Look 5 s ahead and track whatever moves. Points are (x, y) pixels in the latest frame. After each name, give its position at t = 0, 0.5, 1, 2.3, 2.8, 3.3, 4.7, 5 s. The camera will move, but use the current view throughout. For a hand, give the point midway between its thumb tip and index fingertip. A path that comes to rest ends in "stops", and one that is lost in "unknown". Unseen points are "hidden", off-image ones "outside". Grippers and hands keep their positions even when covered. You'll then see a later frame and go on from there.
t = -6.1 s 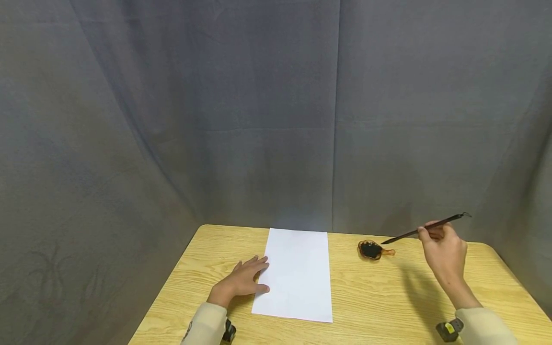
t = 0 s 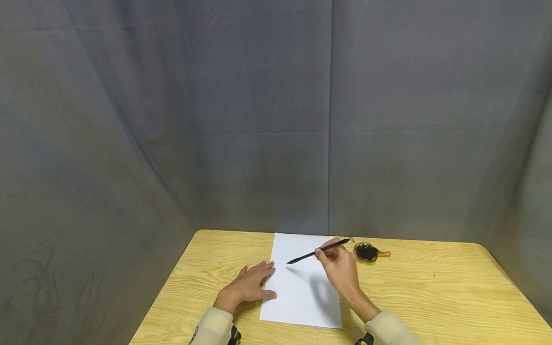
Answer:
dark calligraphy brush: (317, 252) (316, 254) (314, 258) (317, 262) (318, 263) (321, 263) (332, 263) (334, 264)
right hand: (316, 246) (314, 249) (312, 252) (314, 257) (316, 257) (319, 258) (330, 258) (332, 258)

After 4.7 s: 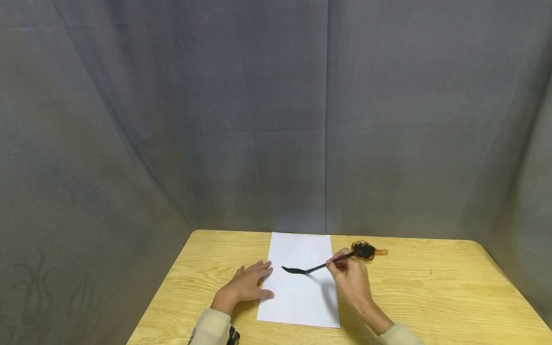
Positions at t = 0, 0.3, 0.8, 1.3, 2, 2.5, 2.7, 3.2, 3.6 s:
dark calligraphy brush: (329, 263) (331, 263) (335, 263) (337, 264) (342, 265) (344, 264) (345, 263) (349, 260) (350, 255)
right hand: (328, 257) (330, 257) (333, 257) (336, 257) (340, 258) (342, 257) (343, 257) (346, 252) (347, 248)

